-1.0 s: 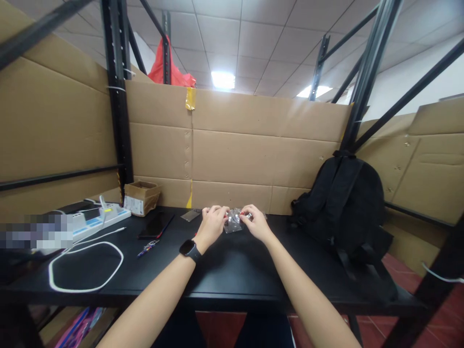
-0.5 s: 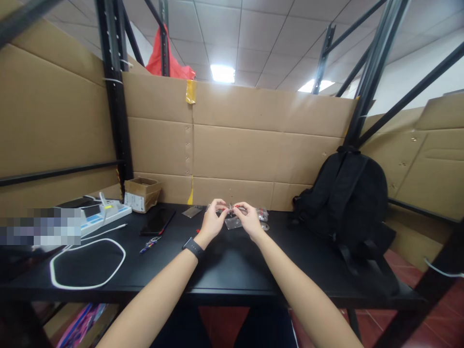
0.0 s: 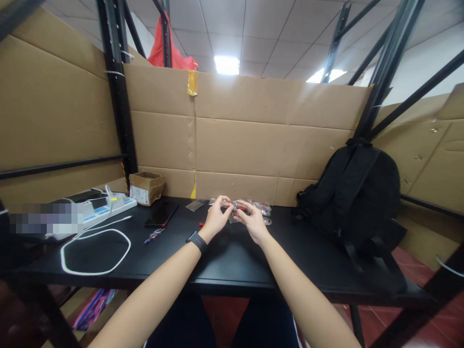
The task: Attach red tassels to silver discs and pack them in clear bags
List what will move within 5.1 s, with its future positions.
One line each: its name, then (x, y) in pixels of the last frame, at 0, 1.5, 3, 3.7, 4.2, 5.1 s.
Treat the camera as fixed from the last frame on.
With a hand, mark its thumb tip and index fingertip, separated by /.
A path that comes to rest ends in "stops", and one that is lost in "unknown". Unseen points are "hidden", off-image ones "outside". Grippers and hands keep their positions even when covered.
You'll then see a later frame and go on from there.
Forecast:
silver disc with red tassel: (236, 208) (250, 225) hidden hidden hidden hidden
left hand: (232, 208)/(231, 203) (244, 238)/(248, 230) (242, 243)/(248, 235) (232, 228)/(239, 217) (232, 220)/(234, 221) (232, 220)/(236, 216)
right hand: (239, 210)/(238, 202) (252, 231)/(253, 226) (243, 220)/(246, 214) (252, 213)/(248, 215) (245, 222)/(245, 222) (248, 224)/(241, 221)

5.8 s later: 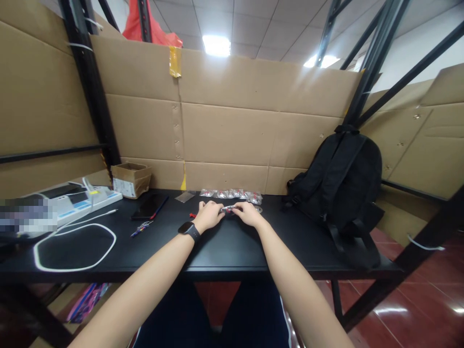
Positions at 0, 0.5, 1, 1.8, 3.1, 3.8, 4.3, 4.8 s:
small clear plastic bag: (228, 209) (227, 208) (234, 189) (246, 196) hidden (253, 198) stops
small red tassel: (192, 215) (192, 215) (193, 215) (195, 215) (212, 201) (218, 200) stops
silver disc: hidden hidden hidden (255, 209) (244, 197) (223, 198) stops
left hand: (224, 214)/(223, 214) (224, 212)/(224, 207) (202, 202)/(204, 200) (194, 217)/(196, 214) (214, 202)/(215, 202) (222, 201)/(222, 203) stops
right hand: (233, 210)/(231, 212) (230, 216)/(232, 212) (235, 192)/(238, 190) (248, 196)/(247, 195) (242, 200)/(246, 195) (223, 206)/(227, 199) (222, 209)/(223, 202) (221, 206)/(225, 198)

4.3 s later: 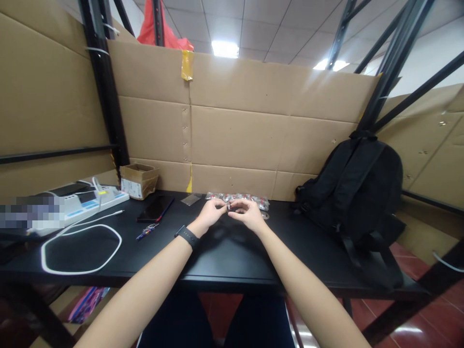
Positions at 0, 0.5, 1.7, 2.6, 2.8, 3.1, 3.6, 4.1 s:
small red tassel: (225, 206) (225, 206) (232, 210) (247, 209) stops
silver disc: (229, 205) (229, 204) (229, 208) (243, 213) stops
small red tassel: hidden hidden hidden hidden hidden (201, 217) (216, 212) (221, 214)
left hand: (231, 206)/(230, 211) (230, 209)/(229, 210) (228, 205)/(230, 205) (202, 216)/(207, 212) (199, 223)/(204, 218) (200, 221)/(200, 221) (218, 213)/(214, 213) (223, 217)/(223, 215)
right hand: (230, 215)/(231, 208) (230, 212)/(233, 204) (233, 211)/(233, 213) (247, 207)/(247, 210) (247, 209)/(247, 211) (256, 207)/(255, 205) (260, 217)/(262, 209) (258, 219)/(261, 210)

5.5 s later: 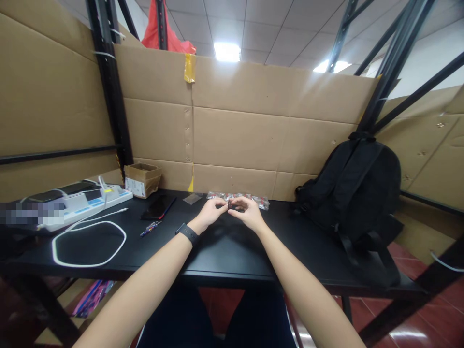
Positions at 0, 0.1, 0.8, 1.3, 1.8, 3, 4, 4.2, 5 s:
small red tassel: hidden hidden hidden hidden hidden (246, 213) (241, 204) (240, 202) (236, 207)
silver disc: hidden hidden hidden hidden hidden (243, 216) (237, 201) (236, 201) (232, 204)
small red tassel: (226, 205) (226, 205) (227, 205) (228, 204) (233, 211) (224, 216) (227, 202) stops
silver disc: (231, 204) (230, 204) (231, 203) (231, 203) (229, 214) (226, 221) (231, 200) (232, 201) (229, 203)
left hand: (231, 206)/(230, 210) (231, 206)/(230, 211) (231, 206)/(230, 207) (229, 205)/(229, 207) (223, 198)/(226, 201) (223, 218)/(225, 219) (227, 202)/(227, 203) (229, 203)/(228, 203) (230, 205)/(231, 206)
right hand: (230, 212)/(232, 205) (230, 212)/(232, 205) (231, 207)/(233, 205) (233, 207)/(231, 204) (233, 211)/(231, 212) (245, 214)/(244, 214) (241, 204)/(241, 208) (241, 202)/(240, 204) (229, 213)/(231, 200)

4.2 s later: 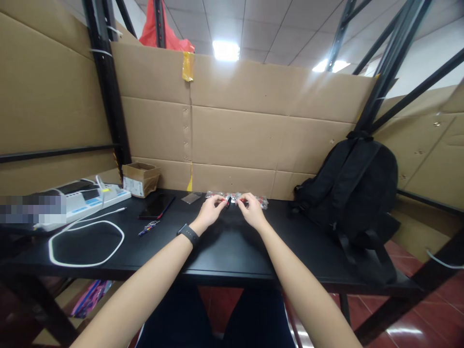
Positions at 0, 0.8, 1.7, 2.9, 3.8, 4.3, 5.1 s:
small clear plastic bag: (191, 198) (191, 198) (216, 213) (227, 215) (227, 210) (224, 213) (228, 210)
silver disc: (234, 200) (230, 203) (245, 203) hidden hidden hidden hidden
left hand: (227, 202)/(227, 202) (228, 204)/(229, 205) (208, 219)/(217, 218) (225, 222)/(230, 210) (226, 224)/(226, 202) (225, 229)/(225, 206) (221, 212)/(221, 213)
right hand: (239, 201)/(238, 203) (228, 212)/(230, 199) (241, 209)/(242, 198) (230, 220)/(231, 217) (228, 215)/(231, 207) (225, 215)/(228, 208) (235, 212)/(235, 214)

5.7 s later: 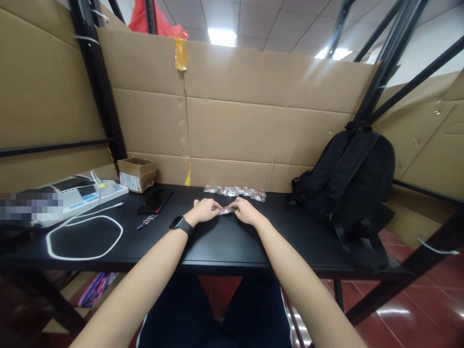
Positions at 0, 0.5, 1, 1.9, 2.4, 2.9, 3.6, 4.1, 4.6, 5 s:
small clear plastic bag: (226, 209) (227, 204) (221, 200) (213, 194) (213, 194) (213, 194) (213, 194) (211, 195) (220, 213) (220, 198)
left hand: (219, 213)/(222, 212) (222, 206)/(222, 202) unknown
right hand: (237, 211)/(227, 210) (232, 205)/(230, 205) (246, 204)/(244, 206) (261, 236)/(261, 224) (263, 238)/(263, 227) (262, 238)/(263, 226) (262, 238)/(263, 227) (262, 238)/(263, 226) (257, 234)/(254, 226) (229, 200)/(228, 197)

